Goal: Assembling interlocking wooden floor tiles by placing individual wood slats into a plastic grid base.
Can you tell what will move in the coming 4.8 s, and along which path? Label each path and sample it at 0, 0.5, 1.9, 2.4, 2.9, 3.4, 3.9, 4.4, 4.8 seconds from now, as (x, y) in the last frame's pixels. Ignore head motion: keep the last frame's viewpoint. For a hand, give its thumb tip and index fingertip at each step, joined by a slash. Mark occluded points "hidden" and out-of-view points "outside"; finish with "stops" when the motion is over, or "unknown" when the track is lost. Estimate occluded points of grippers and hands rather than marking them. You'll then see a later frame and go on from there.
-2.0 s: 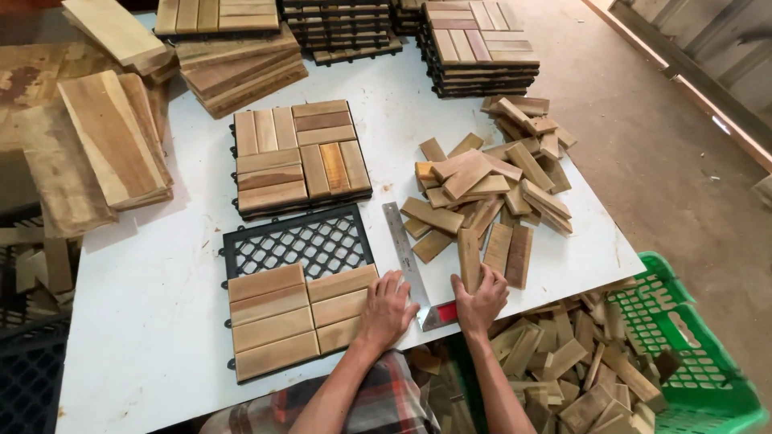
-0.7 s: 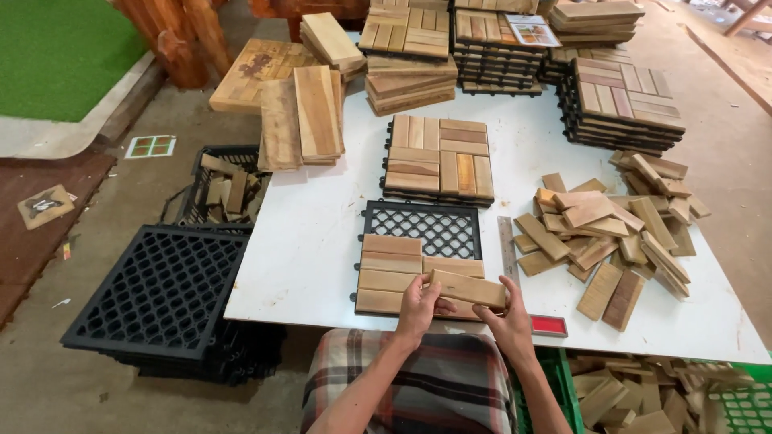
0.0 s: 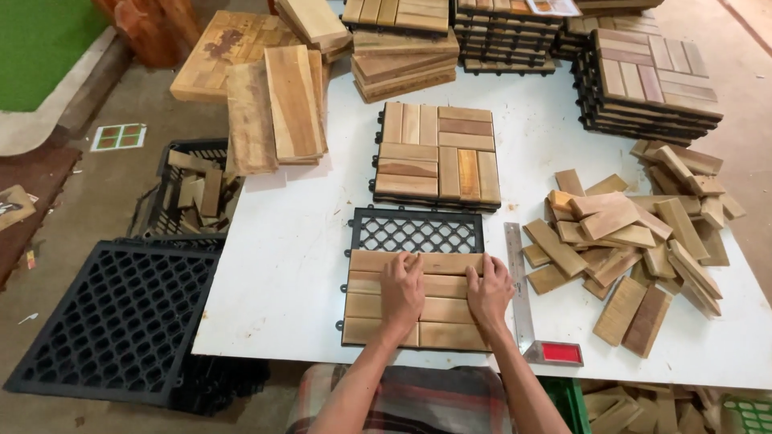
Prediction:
pale tan wood slat: (619, 311) (619, 311) (502, 289) (453, 295) (435, 264) (420, 257) (374, 264) (323, 285) (323, 285)
darker brown wood slat: (647, 321) (647, 321) hidden hidden (448, 292) (466, 285) (472, 282) (455, 241) (451, 248)
left hand: (420, 273)/(421, 260) (423, 277)/(431, 271) (454, 304)/(443, 263) (443, 294)/(445, 271) (419, 276)/(407, 251) (411, 270)/(395, 249) (365, 280)/(339, 262) (431, 266)/(422, 244) (421, 263)/(424, 250)
right hand: (469, 268)/(485, 254) (485, 273)/(484, 266) (514, 298)/(509, 300) (470, 279)/(462, 286) (450, 314)/(464, 279) (486, 285)/(477, 281) (483, 296)/(482, 277) (475, 244)/(485, 235) (469, 252)/(485, 237)

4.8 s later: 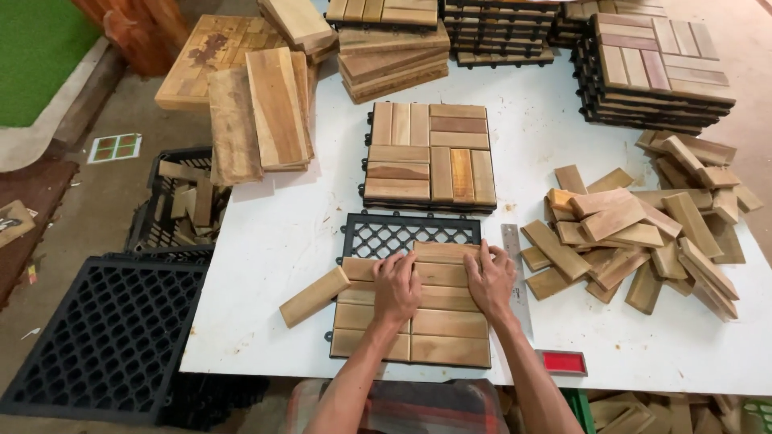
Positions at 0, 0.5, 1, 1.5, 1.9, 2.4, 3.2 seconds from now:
pale tan wood slat: (315, 297) (315, 297) (315, 323) (135, 244) (29, 167) hidden hidden
pinkish wood slat: (613, 218) (613, 218) (613, 218) (613, 218) (613, 218) (613, 218) (569, 243)
left hand: (414, 270)/(418, 256) (396, 291)/(390, 261) (302, 330)/(297, 336) (175, 296)/(160, 291) (364, 336)/(364, 319) (511, 337)/(505, 309) (525, 320)/(506, 280)
right hand: (465, 256)/(482, 240) (460, 258)/(491, 241) (307, 338)/(311, 328) (179, 271)/(176, 291) (361, 328)/(359, 316) (597, 257)/(637, 242) (607, 211)/(600, 217)

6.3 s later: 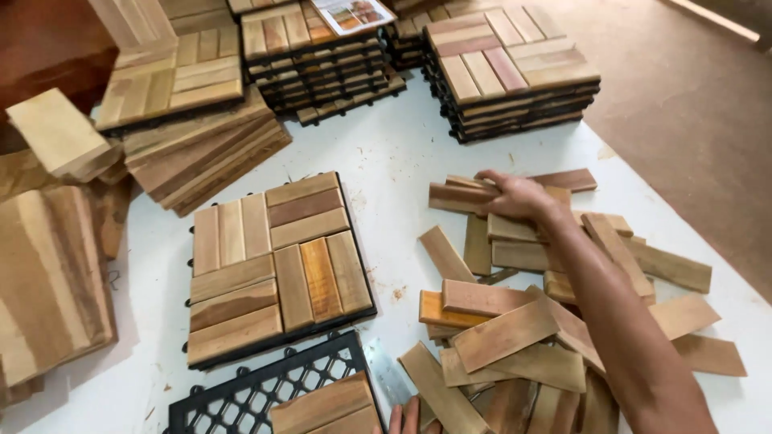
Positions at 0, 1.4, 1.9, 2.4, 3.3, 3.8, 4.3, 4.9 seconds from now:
light beige wood slat: hidden (478, 398) outside outside outside outside outside outside
left hand: (450, 428)/(441, 431) outside outside outside outside outside outside outside
right hand: (481, 211)/(474, 181) outside outside outside outside outside outside outside

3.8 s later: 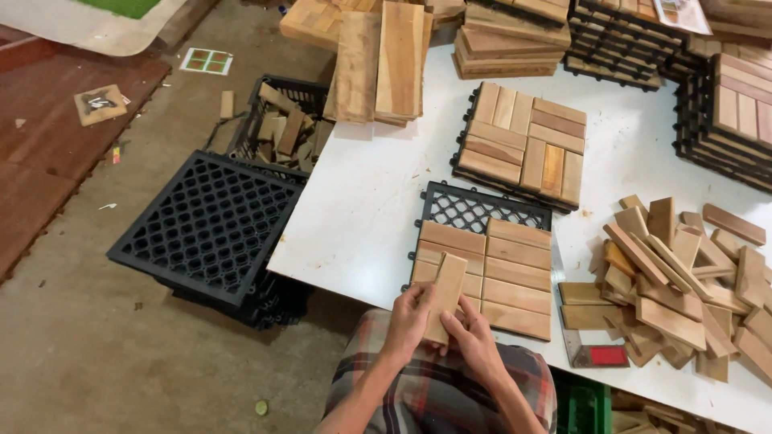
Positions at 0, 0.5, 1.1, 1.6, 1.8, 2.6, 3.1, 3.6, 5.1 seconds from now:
light beige wood slat: (445, 297) (431, 316) (434, 293) (417, 317) (399, 316) (285, 136) stops
tan wood slat: (591, 317) (591, 317) (591, 317) (591, 317) (591, 317) (591, 317) (591, 317) (608, 328) (464, 323)
left hand: (434, 285)/(441, 294) (401, 300)/(406, 318) (404, 346)/(407, 329) (374, 337)/(378, 333) (369, 350)/(369, 338) (446, 320)/(449, 315) (487, 338)/(486, 337) (475, 341)/(476, 340) (473, 308)/(476, 316)
right hand: (442, 311)/(434, 293) (418, 366)/(411, 326) (413, 343)/(399, 322) (385, 347)/(375, 331) (369, 327)/(361, 345) (510, 315)/(507, 310) (553, 319)/(577, 299) (612, 294)/(614, 301) (473, 315)/(491, 281)

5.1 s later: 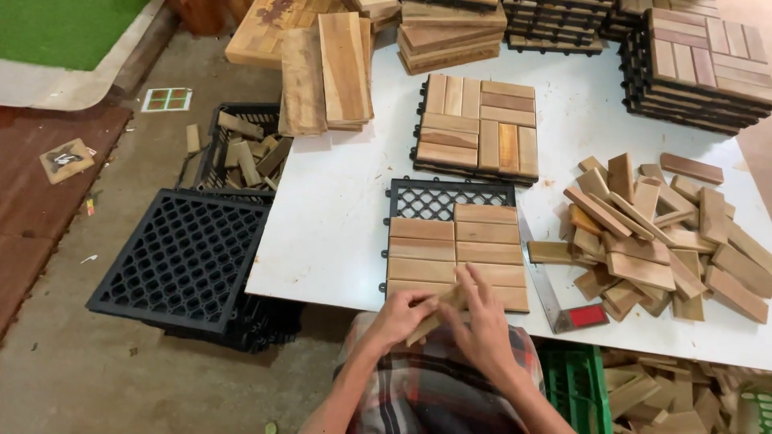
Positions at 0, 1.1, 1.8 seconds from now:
tan wood slat: (434, 316) (429, 208) (430, 211)
left hand: (440, 300)/(446, 307) (405, 212)/(404, 203) (410, 221)/(402, 202)
right hand: (442, 307)/(455, 270) (465, 207)/(459, 198) (497, 223)/(494, 211)

